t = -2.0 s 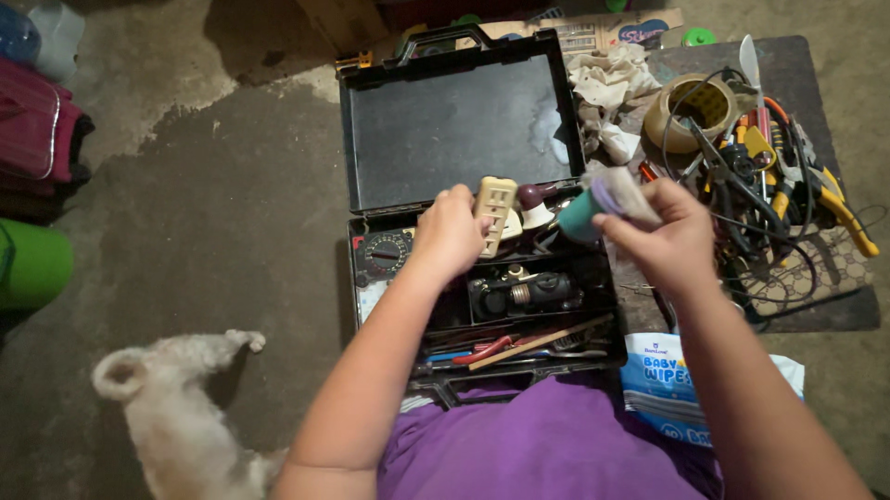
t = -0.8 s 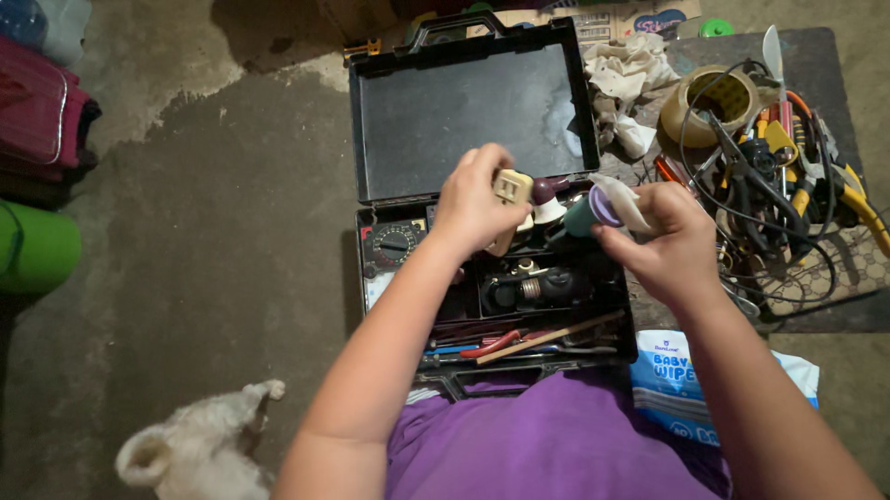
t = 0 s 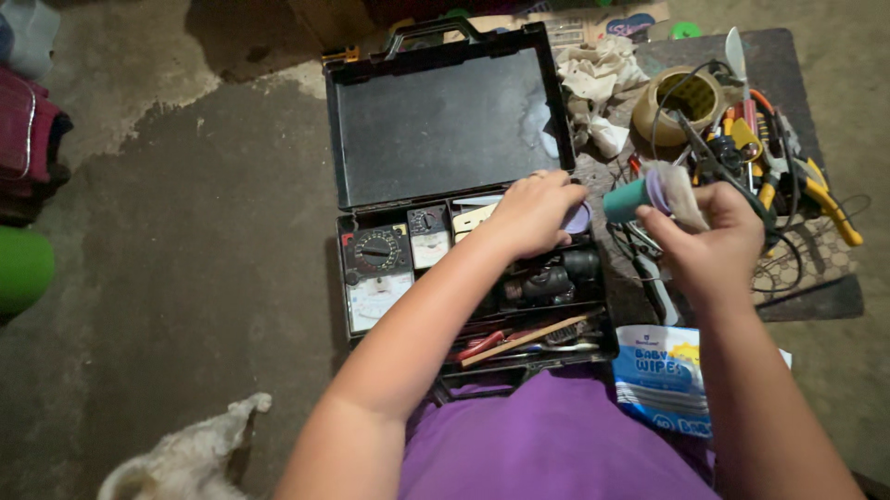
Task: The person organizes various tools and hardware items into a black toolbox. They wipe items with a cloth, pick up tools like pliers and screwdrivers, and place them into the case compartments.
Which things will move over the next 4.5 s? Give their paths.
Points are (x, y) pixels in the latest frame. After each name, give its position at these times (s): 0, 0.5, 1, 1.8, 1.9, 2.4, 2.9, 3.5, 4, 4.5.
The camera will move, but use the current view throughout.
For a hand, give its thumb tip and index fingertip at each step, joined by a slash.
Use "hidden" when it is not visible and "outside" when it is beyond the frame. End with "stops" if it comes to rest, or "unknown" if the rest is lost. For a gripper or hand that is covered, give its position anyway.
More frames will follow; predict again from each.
cream multi-outlet power strip: (523, 240) (499, 240) stops
teal tub with purple lid: (636, 199) (568, 219) (522, 234) (522, 233) (524, 231) (546, 226) (553, 224) (573, 219) (579, 220) (570, 220)
pink tub with purple lid: (576, 217) (444, 280) (451, 307) hidden hidden hidden hidden hidden hidden hidden
white cleaning wipe: (680, 196) (614, 211) (563, 223) (564, 224) (566, 223) (588, 219) (597, 217) (620, 214) (627, 215) (614, 210)
left hand: (570, 240)/(585, 191) (451, 303)/(446, 263) (444, 274)/(438, 284) (455, 285)/(444, 273) (456, 285)/(444, 268) (454, 292)/(436, 261) (452, 289)/(452, 288) (456, 295)/(460, 283) (459, 303)/(461, 285) (454, 294)/(455, 295)
right hand: (645, 209)/(673, 213) (587, 235)/(611, 227) (537, 248)/(561, 241) (536, 243)/(560, 238) (537, 243)/(561, 238) (561, 237)/(583, 230) (568, 235)/(593, 233) (592, 230)/(620, 230) (598, 229)/(622, 226) (587, 227)/(610, 221)

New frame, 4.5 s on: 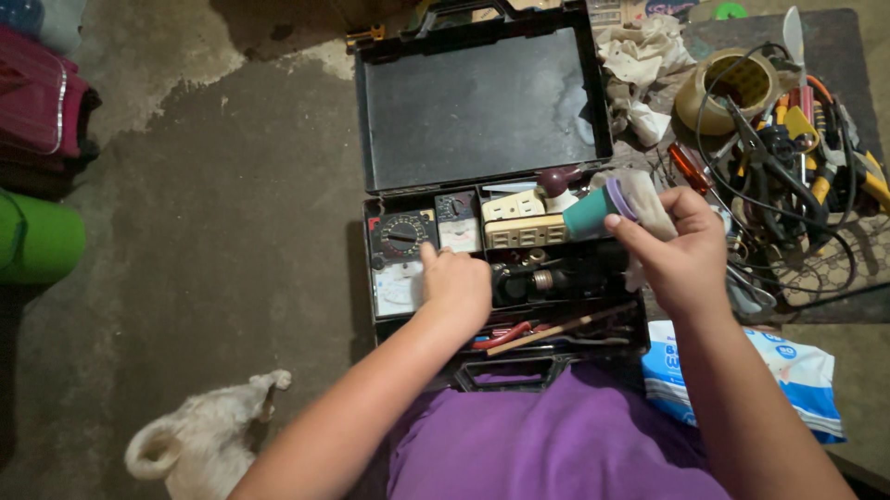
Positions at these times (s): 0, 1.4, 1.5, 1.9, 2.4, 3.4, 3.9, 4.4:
teal tub with purple lid: (597, 212) (633, 203) (639, 203) (661, 200) (692, 226) (503, 245) (490, 270) (479, 291)
pink tub with purple lid: hidden hidden hidden (474, 268) (464, 272) (464, 267) (457, 250) (456, 261)
white cleaning wipe: (644, 203) (686, 201) (693, 202) (719, 202) (756, 229) (538, 234) (465, 279) (584, 217)
left hand: (472, 285)/(472, 285) (473, 280)/(479, 270) (470, 283)/(477, 272) (481, 247)/(476, 240) (642, 333)/(642, 331) (451, 257)/(442, 257) (448, 251)/(441, 252) (478, 295)/(443, 236)
right hand: (615, 219)/(639, 214) (656, 213)/(677, 205) (659, 213)/(682, 206) (686, 211)/(709, 204) (720, 238)/(742, 234) (512, 259)/(532, 242) (487, 312)/(483, 299) (602, 225)/(605, 229)

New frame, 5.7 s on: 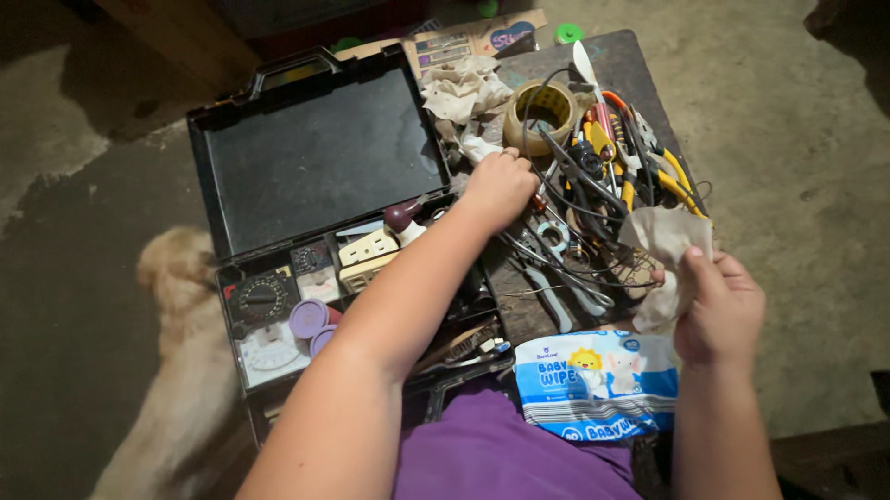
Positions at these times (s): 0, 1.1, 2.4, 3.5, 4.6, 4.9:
white cleaning wipe: (665, 250) (453, 274) (599, 234) (579, 310) (552, 322) (594, 276)
orange-red handled screwdriver: (537, 203) (418, 255) (354, 385) hidden hidden hidden
blue and white thread tape roll: (552, 236) (552, 236) (552, 236) (546, 270) (534, 288) (442, 232)
left hand: (526, 187)/(524, 189) (419, 275)/(421, 260) (348, 407)/(352, 388) (524, 270)/(522, 253) (514, 277)/(516, 275) (437, 230)/(432, 216)
right hand: (694, 252)/(686, 251) (476, 257)/(460, 259) (591, 248)/(592, 233) (573, 260)/(552, 259) (565, 285)/(540, 286) (612, 254)/(591, 253)

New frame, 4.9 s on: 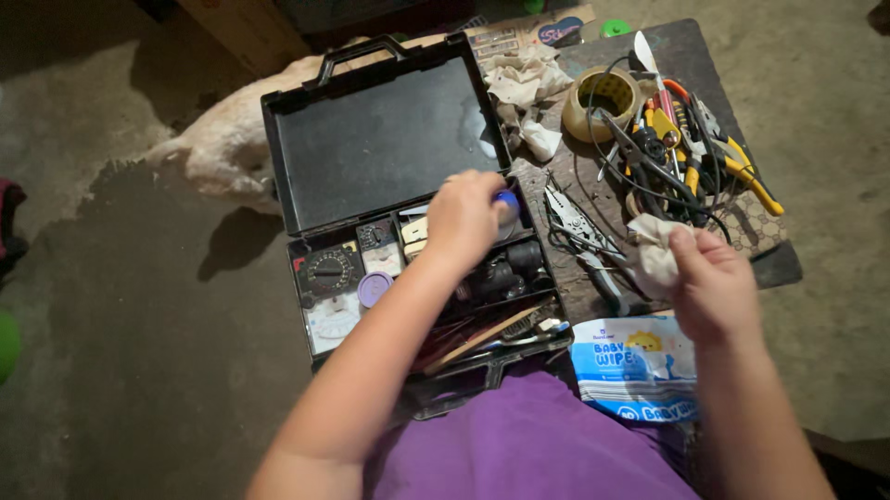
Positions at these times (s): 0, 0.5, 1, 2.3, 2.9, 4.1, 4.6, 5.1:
white cleaning wipe: (656, 253) (695, 254) hidden (579, 216) (574, 301) (621, 215) (512, 183) (547, 151)
blue and white thread tape roll: (505, 207) hidden hidden (487, 228) stops
black screw-in socket adapter: (648, 142) (648, 142) hidden (545, 249) (558, 243) (583, 223) (544, 214) (507, 206)
maroon and white lamp socket adapter: (460, 204) (460, 204) (460, 204) (460, 204) (460, 204) (467, 207) (469, 197) (446, 165)
left hand: (502, 204)/(498, 190) (501, 209)/(499, 212) (530, 224)/(528, 210) (555, 259)/(541, 236) (558, 262)/(553, 231) (460, 214)/(457, 196) (472, 206)/(457, 185) (445, 173)/(429, 150)
right hand: (677, 231)/(654, 231) (721, 233)/(701, 233) (673, 148)/(659, 117) (608, 211)/(586, 201) (596, 242)/(569, 249) (599, 225)/(606, 195) (511, 212)/(523, 177) (542, 169)/(549, 164)

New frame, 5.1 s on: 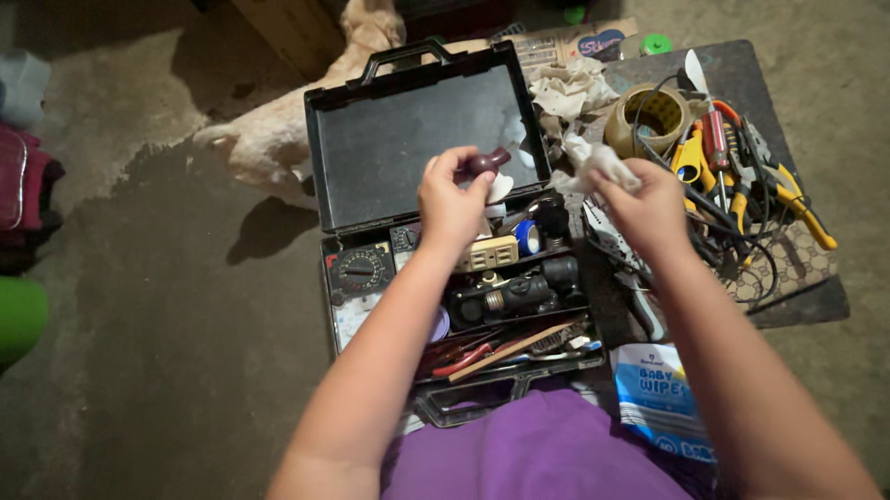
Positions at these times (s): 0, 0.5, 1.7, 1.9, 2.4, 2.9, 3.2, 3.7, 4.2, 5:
white cleaning wipe: (595, 164) (619, 196) (623, 197) (627, 226) (559, 206) (526, 263) (510, 281) (519, 275) (628, 225) (623, 242)
black screw-in socket adapter: (551, 219) (551, 219) (551, 219) (551, 219) (542, 229) (489, 277) (481, 286) stops
maroon and white lamp socket adapter: (487, 171) (511, 176) (533, 218) (503, 242) (458, 234) (448, 248) (449, 255) (453, 253) (477, 226) (463, 215)
left hand: (488, 180)/(474, 156) (513, 177)/(500, 165) (521, 223)/(516, 197) (494, 252)/(493, 223) (456, 237)/(448, 213) (451, 249)/(442, 228) (452, 259)/(443, 237) (460, 257)/(450, 234) (477, 230)/(467, 207) (453, 225)/(440, 213)
right hand: (589, 182)/(595, 177) (610, 208)/(608, 202) (623, 215)/(611, 186) (628, 242)/(619, 216) (553, 225)/(558, 193) (522, 282)/(511, 267) (506, 293)/(499, 282) (503, 293)/(508, 278) (599, 232)/(607, 230) (600, 247)/(601, 246)

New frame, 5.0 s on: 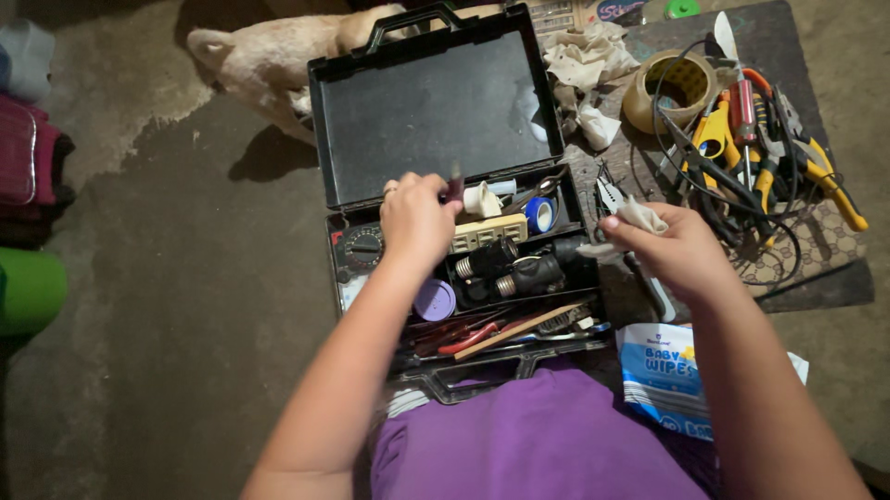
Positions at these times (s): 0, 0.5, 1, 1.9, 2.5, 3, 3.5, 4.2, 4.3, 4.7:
white cleaning wipe: (633, 222) (620, 211) (536, 191) (509, 180) (503, 184) (559, 171) (433, 224) (686, 184) (787, 185) (868, 222)
blue and white thread tape roll: (540, 214) (540, 214) (527, 210) (481, 205) (481, 202) (522, 191) (418, 251) (416, 243) stops
maroon and white lamp socket adapter: (466, 194) (464, 192) (463, 195) (446, 174) (451, 185) (456, 193) (447, 190) stops
left hand: (456, 205)/(443, 193) (473, 208)/(470, 194) (470, 214)/(466, 173) (456, 188)/(437, 159) (459, 196)/(445, 166) (464, 208)/(452, 169) (373, 246)/(369, 235) (412, 207)/(399, 219) (443, 199)/(429, 218) (653, 167)/(647, 163)
right hand: (608, 228)/(610, 227) (598, 223)/(600, 213) (543, 204)/(545, 185) (499, 196)/(497, 190) (493, 196)/(506, 179) (535, 192)/(538, 175) (425, 247)/(428, 229) (670, 188)/(670, 171) (761, 187)/(761, 180) (852, 223)/(853, 214)

